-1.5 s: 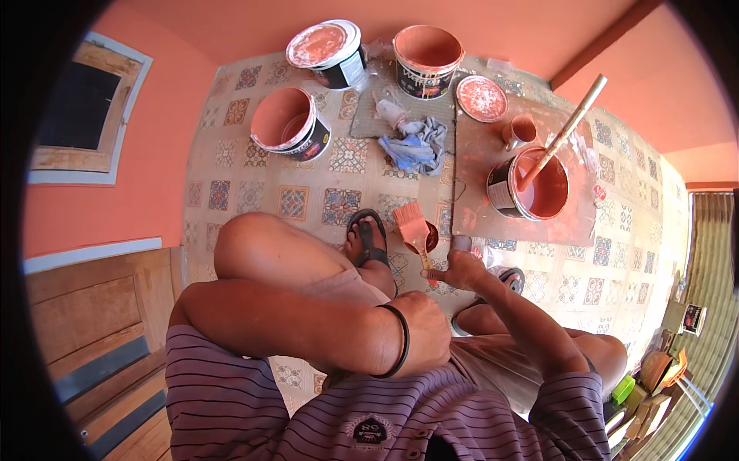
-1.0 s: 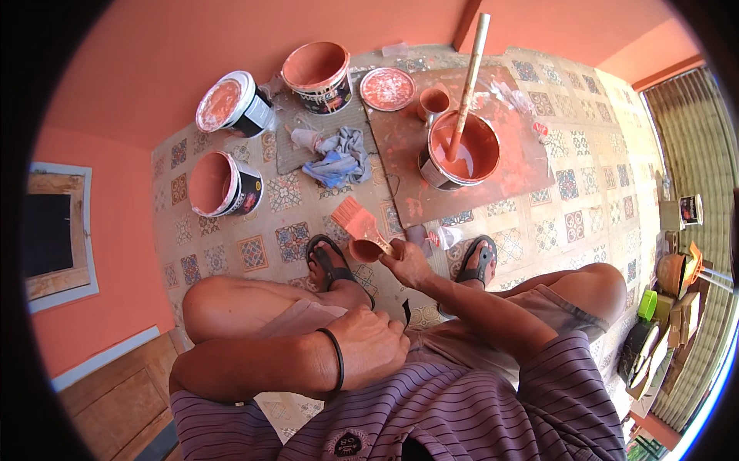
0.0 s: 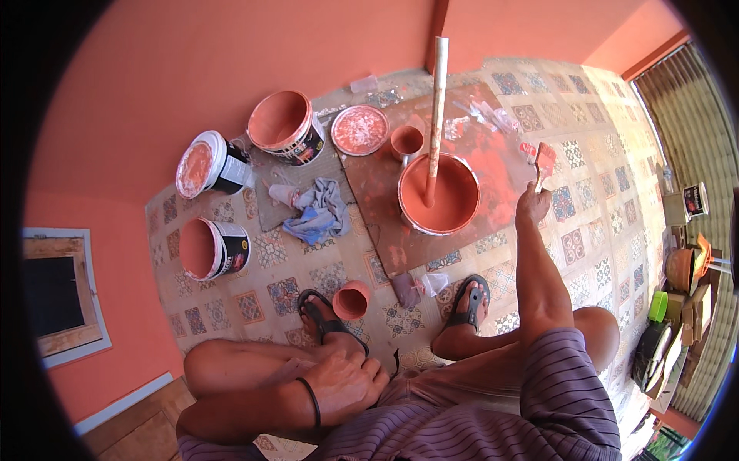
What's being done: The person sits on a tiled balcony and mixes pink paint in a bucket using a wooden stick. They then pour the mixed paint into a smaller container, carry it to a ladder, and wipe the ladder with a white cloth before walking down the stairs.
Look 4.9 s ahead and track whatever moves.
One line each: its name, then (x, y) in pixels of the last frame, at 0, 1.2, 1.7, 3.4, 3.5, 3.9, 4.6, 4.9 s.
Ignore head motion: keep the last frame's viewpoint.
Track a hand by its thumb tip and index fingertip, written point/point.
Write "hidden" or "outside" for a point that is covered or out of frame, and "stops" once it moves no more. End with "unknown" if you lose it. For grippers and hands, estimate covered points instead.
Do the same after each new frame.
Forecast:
paintbrush with pink-coated bristles: (543, 167) (421, 142) (412, 142) stops
long stirring stick: (438, 121) (438, 121) (438, 121) (482, 165) (481, 164) (478, 164) (475, 156) (483, 160)
left hand: (362, 393)/(371, 375) (363, 360)/(365, 354) (366, 371)/(367, 358) (376, 365)/(373, 350) (375, 364)/(373, 350) (372, 358)/(373, 344) stops
right hand: (531, 180)/(540, 189) (441, 148)/(438, 139) (462, 92)/(454, 89) (467, 134)/(474, 160) (465, 131)/(473, 156) (472, 129)/(478, 154) (458, 126)/(471, 148) (468, 132)/(476, 155)

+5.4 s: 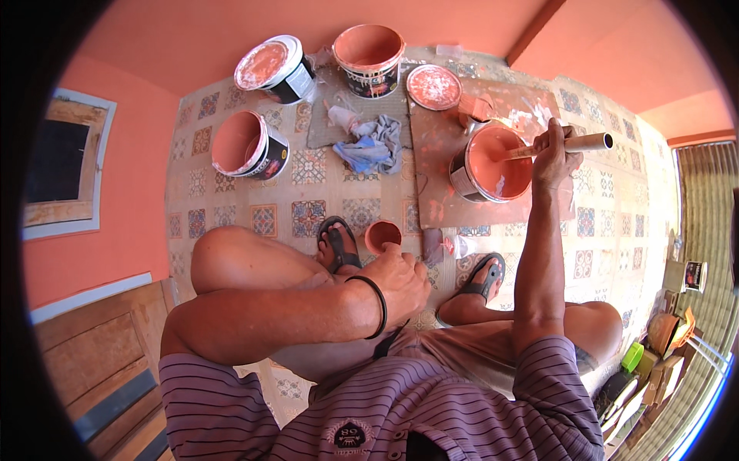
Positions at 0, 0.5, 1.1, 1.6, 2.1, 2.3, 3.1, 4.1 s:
long stirring stick: (554, 146) (561, 150) (549, 132) (554, 148) (550, 155) (549, 152) (539, 160) (543, 170)
left hand: (399, 294)/(403, 280) (399, 295)/(403, 282) (405, 299)/(407, 285) (400, 301)/(407, 282) (407, 299)/(412, 281) (404, 300)/(406, 286) (407, 306)/(414, 288) (241, 157)/(244, 161)
right hand: (551, 117)/(555, 138) (558, 121)/(563, 142) (538, 125)/(538, 127) (539, 154)/(536, 155) (533, 152)/(536, 154) (536, 155)/(533, 155) (525, 156)/(528, 157) (529, 161)/(532, 166)

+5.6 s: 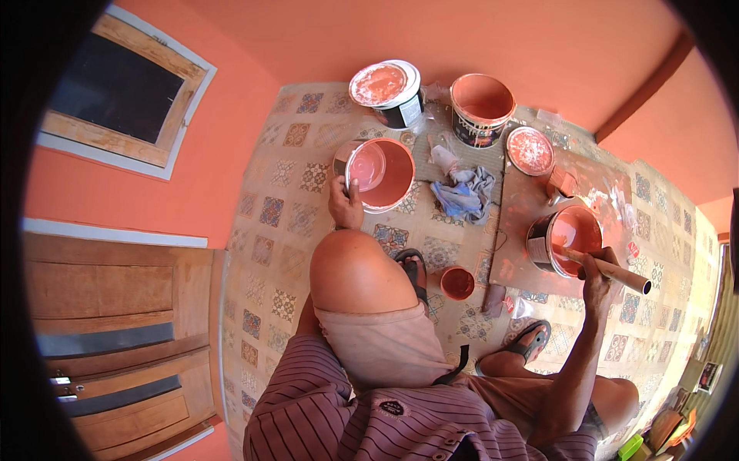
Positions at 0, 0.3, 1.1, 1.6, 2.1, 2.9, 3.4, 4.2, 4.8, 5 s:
long stirring stick: (600, 266) (605, 270) (591, 262) (591, 277) (592, 278) (589, 280) (593, 281) (591, 275) (591, 261) (601, 258)
pink-coated bucket with white rim: (376, 174) (364, 161) (350, 158) stops
pink-coated black bucket with paint drips: (482, 111) (482, 111) (482, 111) (474, 109) (493, 122) (499, 137) (510, 150) (499, 138) (507, 142) (514, 147)
left hand: (356, 180)/(348, 180) (334, 165)/(330, 168) (472, 112)/(456, 121) (465, 118)/(455, 113) (468, 129)/(459, 124) (474, 119)/(473, 108) (498, 132)/(496, 123) (476, 119)/(471, 115) (481, 113)/(473, 111) (486, 115)/(478, 115)

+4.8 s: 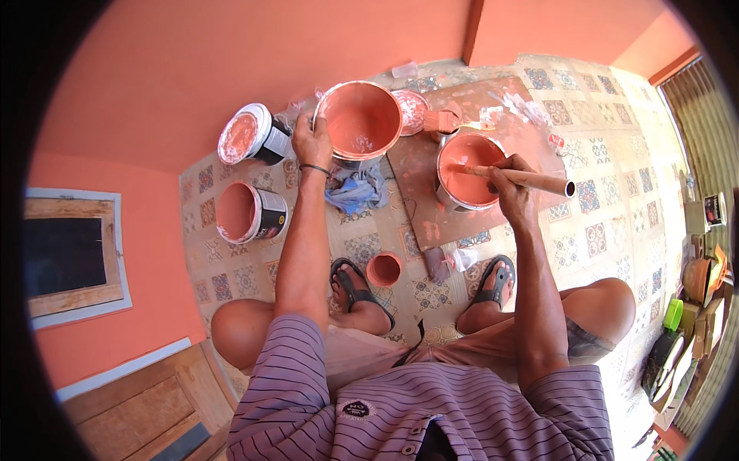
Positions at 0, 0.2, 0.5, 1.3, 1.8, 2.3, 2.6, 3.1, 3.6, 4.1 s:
long stirring stick: (513, 177) (522, 168) (506, 160) (542, 161) stops
pink-coated black bucket with paint drips: (358, 122) (361, 124) (367, 139) (369, 168) (357, 166) (359, 161) (390, 101) (347, 192) (349, 203) (366, 178)
left hand: (321, 112)/(317, 114) (321, 113)/(317, 117) (320, 125)/(314, 127) (289, 154)/(289, 149) (289, 159)/(290, 158) (296, 153)/(294, 155) (296, 157)/(296, 159) (268, 180)/(265, 174) (272, 202)/(269, 197) (321, 202)/(310, 191)
right hand: (493, 168)/(497, 173) (504, 168)/(509, 172) (499, 162)/(501, 164) (560, 159)/(550, 178) (617, 269)/(623, 287) (630, 407)/(674, 368) (639, 339)/(636, 293) (617, 270)/(617, 251) (586, 348)/(594, 284) (597, 303)/(600, 273)

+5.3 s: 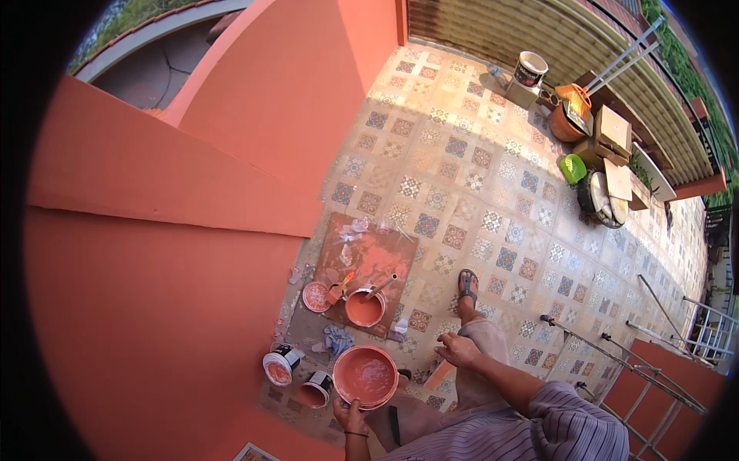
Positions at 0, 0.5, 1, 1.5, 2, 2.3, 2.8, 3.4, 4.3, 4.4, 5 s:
pink-coated black bucket with paint drips: (366, 377) (404, 246) (440, 153) (469, 122) (474, 124) (470, 123) (479, 104) stops
bucket with white interior and black label: (530, 70) (530, 70) (530, 70) (530, 70) (530, 70) (531, 71) (532, 80) (514, 103) (509, 110) stops
left hand: (357, 399)/(346, 394) (401, 274)/(382, 269) (439, 163)/(427, 164) (466, 128)/(455, 127) (468, 128)/(461, 127) (468, 125)/(460, 127) (492, 101)/(487, 105) (495, 109)/(497, 115) (489, 127)/(495, 132) stops
right hand: (437, 348)/(441, 340) (563, 291)/(562, 297) (573, 229)/(572, 239) (562, 92)/(559, 106) (538, 73)/(537, 85) (537, 80)/(537, 85) (547, 90)/(546, 91) (533, 114)/(530, 117) (522, 110)/(527, 115) (522, 110)/(527, 115) (523, 117)/(529, 121)

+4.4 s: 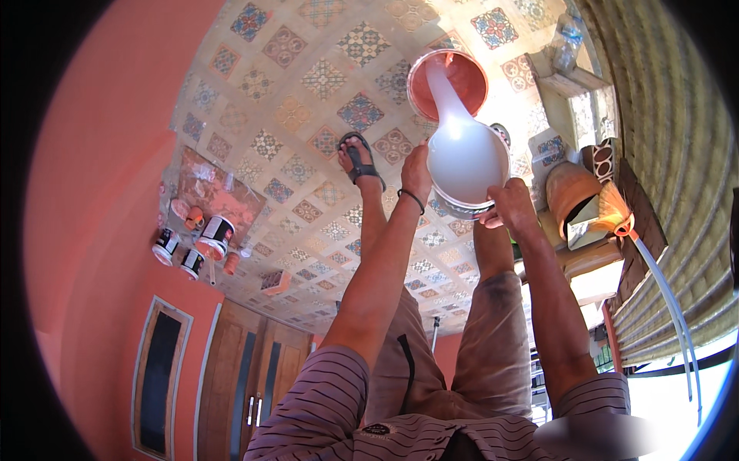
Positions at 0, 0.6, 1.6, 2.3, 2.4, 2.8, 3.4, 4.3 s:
pink-coated black bucket with paint drips: (447, 85) (447, 85) (447, 85) (447, 85) (447, 85) (444, 83) (405, 138) (315, 226)
bucket with white interior and black label: (468, 167) (465, 167) (469, 164) (612, 151) (621, 144) (618, 137) (565, 114) (352, 67)
left hand: (419, 141)/(434, 144) (417, 141)/(433, 148) (423, 144)/(399, 134) (410, 103)/(388, 93) (411, 99)/(393, 85) (414, 99)/(406, 90) (387, 162)/(378, 153) (335, 252)/(332, 249)
right hand: (490, 189)/(493, 196) (484, 190)/(491, 196) (486, 199)/(483, 191) (599, 185)/(595, 179) (609, 172)/(606, 165) (607, 165)/(606, 157) (579, 155)/(580, 145) (464, 166)/(481, 144)

